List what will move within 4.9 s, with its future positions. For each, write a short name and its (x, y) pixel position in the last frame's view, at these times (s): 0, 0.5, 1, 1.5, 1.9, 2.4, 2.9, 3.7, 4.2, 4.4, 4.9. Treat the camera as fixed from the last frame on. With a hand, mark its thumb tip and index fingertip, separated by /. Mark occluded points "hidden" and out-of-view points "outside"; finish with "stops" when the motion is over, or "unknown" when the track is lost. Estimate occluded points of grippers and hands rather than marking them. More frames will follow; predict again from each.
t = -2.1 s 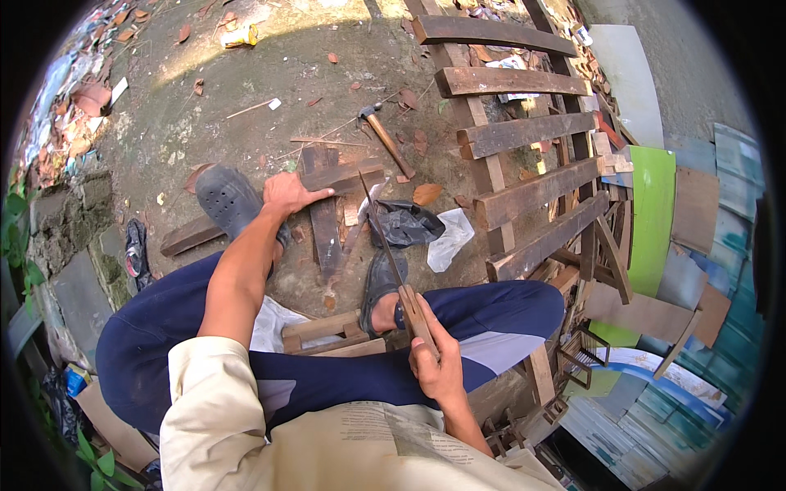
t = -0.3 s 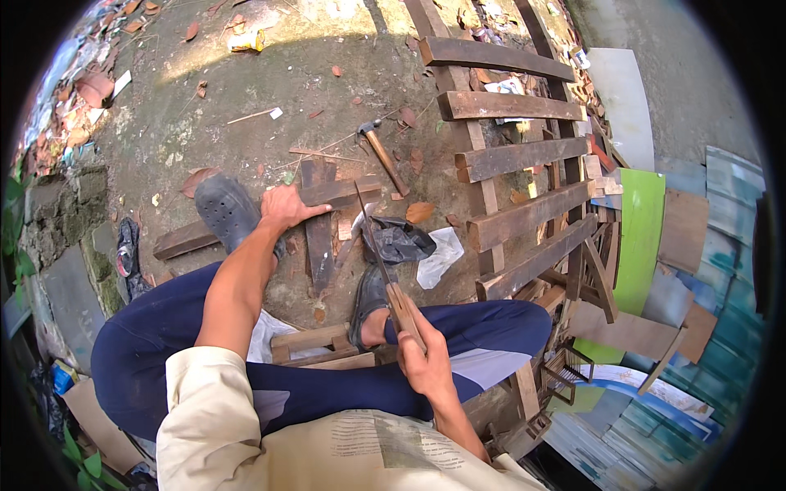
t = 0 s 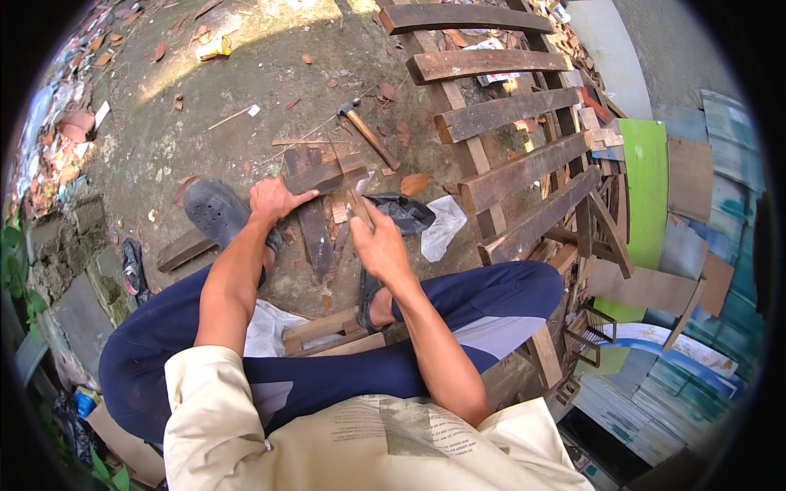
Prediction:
hand saw with wooden handle: (350, 187) (355, 223) (377, 251) (363, 239) (373, 244) (375, 237) (367, 229) (375, 260) (374, 261) (352, 185) (353, 176)
right hand: (359, 231)/(364, 211) (355, 264)/(365, 239) (379, 312)/(384, 267) (359, 290)/(375, 252) (373, 302)/(385, 260) (382, 286)/(387, 248) (374, 277)/(382, 239) (384, 306)/(388, 265) (380, 317)/(387, 272) (352, 235)/(367, 206) (347, 226)/(360, 201)

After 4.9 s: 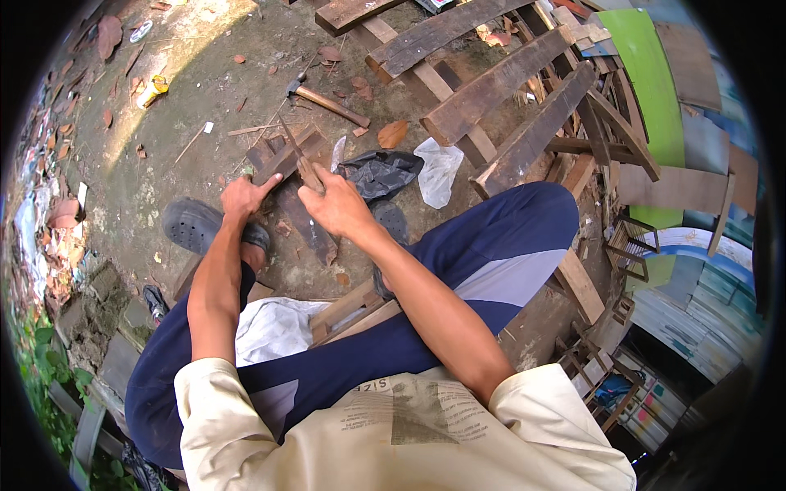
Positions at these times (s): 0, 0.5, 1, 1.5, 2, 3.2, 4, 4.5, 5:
hand saw with wooden handle: (300, 155) (418, 235) (396, 187) (381, 181) (379, 184) (374, 188) (356, 198) (366, 211) (374, 222)
long dark wooden plank: (269, 172) (273, 175) (251, 196) (251, 196) (248, 198) (275, 180) (278, 182) (276, 181) (280, 192)
left hand: (280, 179)/(247, 191) (268, 169)/(247, 185) (356, 211)/(339, 190) (351, 186)/(327, 156) (305, 153)/(265, 140) (291, 190)/(253, 182) (294, 195)/(254, 188) (291, 193)/(252, 188) (287, 210)/(259, 198)
right hand: (309, 206)/(320, 176) (442, 309)/(446, 257) (420, 244)/(421, 205) (404, 235)/(409, 196) (394, 239)/(404, 202) (389, 241)/(398, 200) (377, 249)/(385, 206) (379, 264)/(388, 215) (384, 273)/(391, 222)

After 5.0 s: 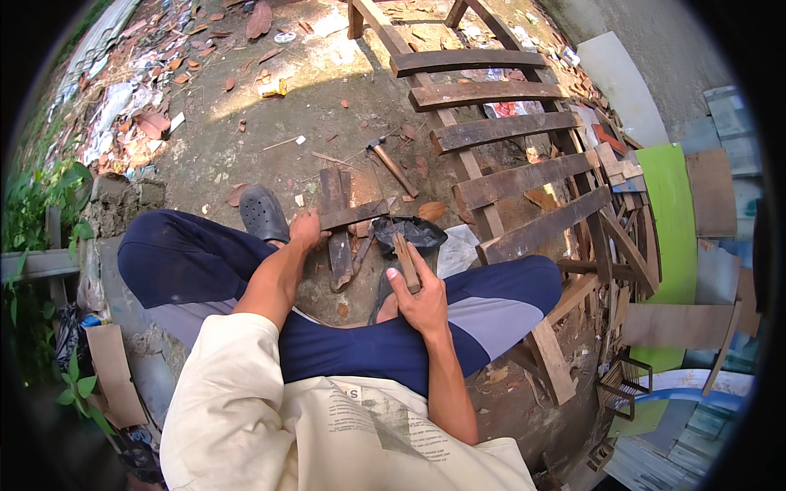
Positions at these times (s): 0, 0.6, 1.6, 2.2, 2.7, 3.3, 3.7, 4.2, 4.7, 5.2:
hand saw with wooden handle: (397, 233) (397, 234) (384, 223) (382, 215) (377, 223) (371, 228) (370, 224) (369, 221) (361, 196) (361, 191)
long dark wooden plank: (329, 220) (324, 205) (330, 201) (326, 193) (300, 209) stops
left hand: (329, 233)/(313, 212) (310, 212)/(308, 207) (340, 204)/(314, 197) (335, 186)/(308, 187) (346, 180)/(329, 172) (349, 181)/(334, 176) (348, 179)/(333, 174) (347, 180)/(330, 174) (345, 178)/(327, 173) (343, 174)/(323, 164)
right hand: (388, 272)/(408, 243) (388, 269)/(407, 242) (392, 268)/(406, 238) (389, 254)/(400, 229) (385, 266)/(394, 233) (379, 274)/(387, 243) (379, 271)/(386, 240) (376, 261)/(384, 230) (367, 238)/(375, 213) (368, 224)/(375, 202)

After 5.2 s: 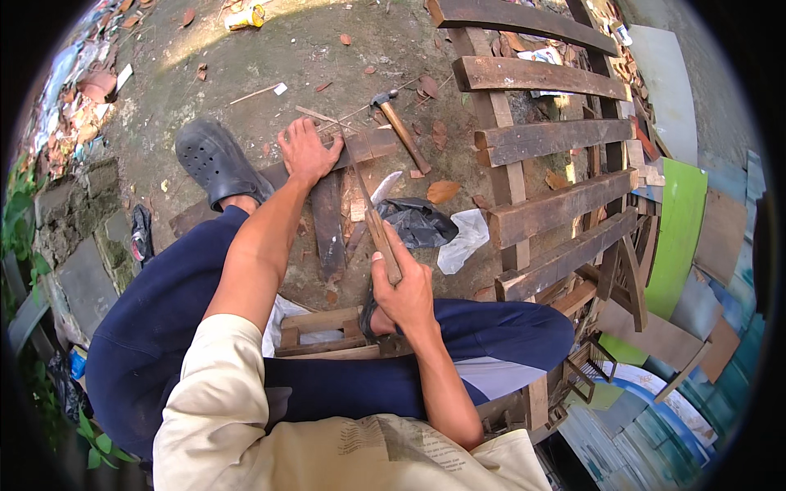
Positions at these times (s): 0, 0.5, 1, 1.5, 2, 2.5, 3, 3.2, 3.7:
hand saw with wooden handle: (368, 204) (378, 225) (369, 189) (362, 177) (369, 204) (375, 237) (374, 226) (355, 158) (362, 198)
right hand: (376, 258)/(388, 221) (388, 281)/(399, 242) (378, 245)/(387, 210) (369, 227)/(378, 196) (378, 249)/(389, 216) (377, 281)/(387, 246) (376, 268)/(389, 233) (362, 210)/(373, 182) (367, 237)/(379, 209)

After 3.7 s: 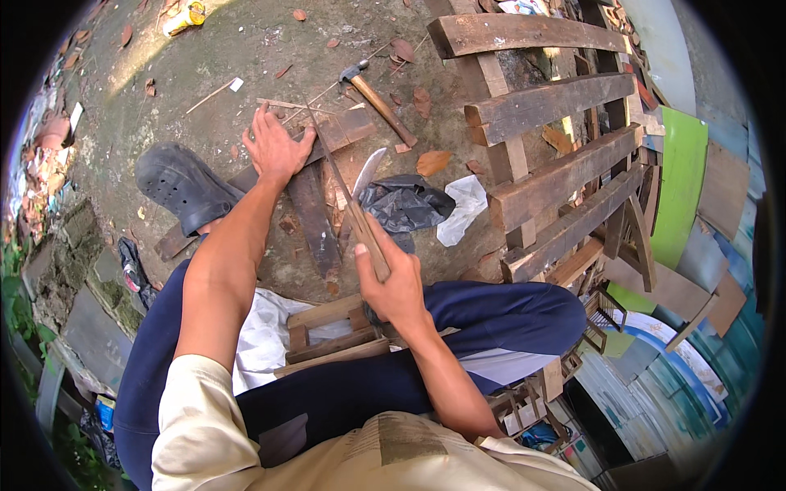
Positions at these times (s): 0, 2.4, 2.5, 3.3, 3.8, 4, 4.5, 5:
hand saw with wooden handle: (348, 196) (346, 160) (340, 167) (372, 232) (347, 180) (355, 212) (383, 258) (373, 239)
long dark wooden plank: (248, 179) (263, 174) (259, 175) (248, 176) stops
left hand: (312, 127)/(276, 111) (319, 123)/(296, 107) (316, 123)/(293, 108) (317, 164)/(271, 130) (320, 175)/(273, 130) (317, 180)/(270, 133) stops
right hand: (359, 241)/(368, 206) (365, 219)/(374, 190) (355, 206)/(364, 179) (383, 268)/(390, 231) (361, 227)/(370, 194) (369, 260)/(378, 225) (395, 298)/(401, 262) (380, 281)/(388, 246)

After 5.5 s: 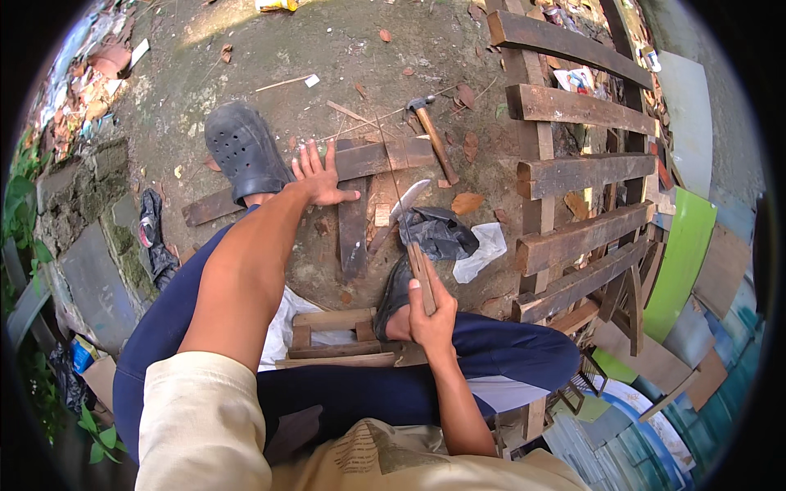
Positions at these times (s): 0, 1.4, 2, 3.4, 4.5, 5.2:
hand saw with wooden handle: (408, 233) (406, 222) (400, 215) (413, 262) (394, 186) (458, 325)
left hand: (355, 200)/(322, 143) (363, 189)/(328, 135) (359, 193)/(326, 137) (355, 193)/(322, 137) (353, 196)/(322, 135) (381, 158)/(338, 118)
right hand: (411, 275)/(422, 247) (409, 264)/(421, 238) (407, 265)/(420, 238) (417, 311)/(427, 271) (398, 236)/(409, 201) (451, 382)/(470, 351)

